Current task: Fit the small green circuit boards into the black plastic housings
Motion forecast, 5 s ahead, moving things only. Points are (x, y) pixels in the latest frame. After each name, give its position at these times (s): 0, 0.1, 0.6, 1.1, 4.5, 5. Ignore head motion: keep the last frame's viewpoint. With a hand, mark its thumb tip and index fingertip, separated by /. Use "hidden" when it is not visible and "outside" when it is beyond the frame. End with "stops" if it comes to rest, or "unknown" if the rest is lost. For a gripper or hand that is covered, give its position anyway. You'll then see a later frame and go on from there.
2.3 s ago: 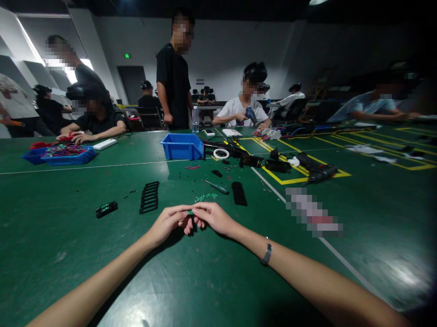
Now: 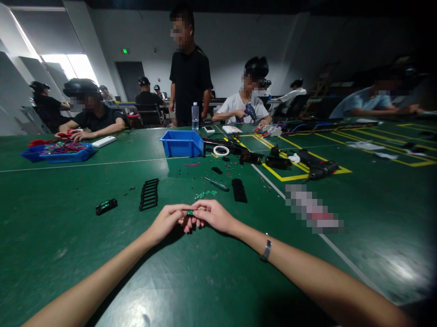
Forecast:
black plastic housing with green circuit board: (190, 213) (190, 213) (189, 211) (189, 207) (188, 207) (189, 191)
left hand: (187, 213)/(198, 210) (187, 213)/(197, 209) (188, 214)/(197, 207) (193, 211)/(197, 209) (189, 209)/(187, 209) (189, 194)/(189, 193)
right hand: (192, 213)/(190, 214) (193, 213)/(189, 214) (192, 217)/(186, 211) (190, 213)/(185, 202) outside (195, 186)/(195, 187)

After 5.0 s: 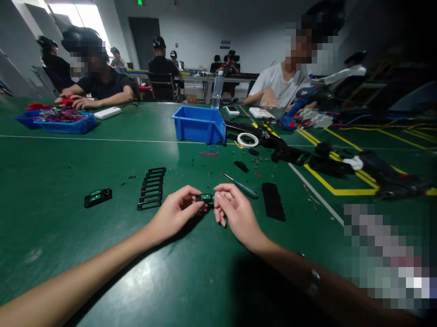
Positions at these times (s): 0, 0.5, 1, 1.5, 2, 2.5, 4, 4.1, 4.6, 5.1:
black plastic housing with green circuit board: (206, 197) (198, 191) (198, 192) (199, 194) (202, 200) (201, 200) (204, 201) stops
left hand: (204, 203)/(204, 199) (197, 195)/(198, 192) (197, 196)/(198, 193) (199, 200)/(203, 193) (203, 203)/(208, 199) (202, 203)/(209, 196) (202, 203)/(208, 199) (202, 204)/(208, 200) (202, 208)/(208, 200) (202, 208)/(209, 201)
right hand: (216, 192)/(214, 191) (217, 201)/(207, 193) (231, 192)/(207, 191) (226, 193)/(208, 193) (211, 196)/(209, 202) (206, 196)/(208, 202) (212, 197)/(212, 202) (212, 198)/(212, 204) stops

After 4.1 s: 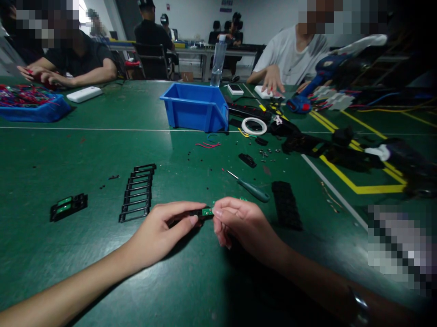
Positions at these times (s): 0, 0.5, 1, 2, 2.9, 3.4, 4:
right hand: (213, 210)/(213, 217) (213, 211)/(213, 221) (211, 212)/(212, 221) (210, 213)/(211, 218) (210, 217)/(210, 220) (208, 218)/(212, 216) (210, 222)/(206, 205)

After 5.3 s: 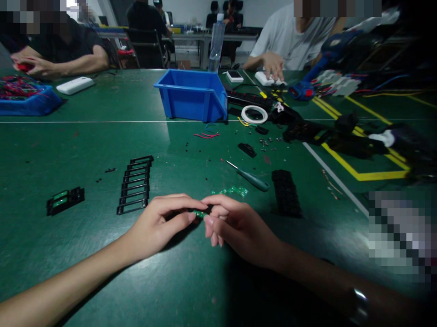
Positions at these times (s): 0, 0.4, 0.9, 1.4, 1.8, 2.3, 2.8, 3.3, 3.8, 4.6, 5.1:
black plastic housing with green circuit board: (198, 213) (198, 214) (197, 215) (197, 215) (198, 214) (198, 213) (198, 209) (196, 201) stops
left hand: (197, 214)/(211, 209) (196, 213)/(208, 209) (195, 215)/(207, 209) (196, 214)/(208, 209) (196, 213)/(207, 210) (197, 216)/(206, 209) (198, 213)/(202, 206) (195, 204)/(200, 203) (196, 204)/(200, 203) (198, 207)/(202, 200) (197, 210)/(203, 202)
right hand: (206, 219)/(197, 213) (206, 217)/(198, 218) (207, 218)/(204, 228) (206, 218)/(196, 209) (205, 222)/(210, 239) (206, 218)/(204, 231) (207, 216)/(200, 199) (210, 218)/(203, 205) (209, 217)/(202, 205) (208, 218)/(202, 207) (207, 222)/(198, 208)

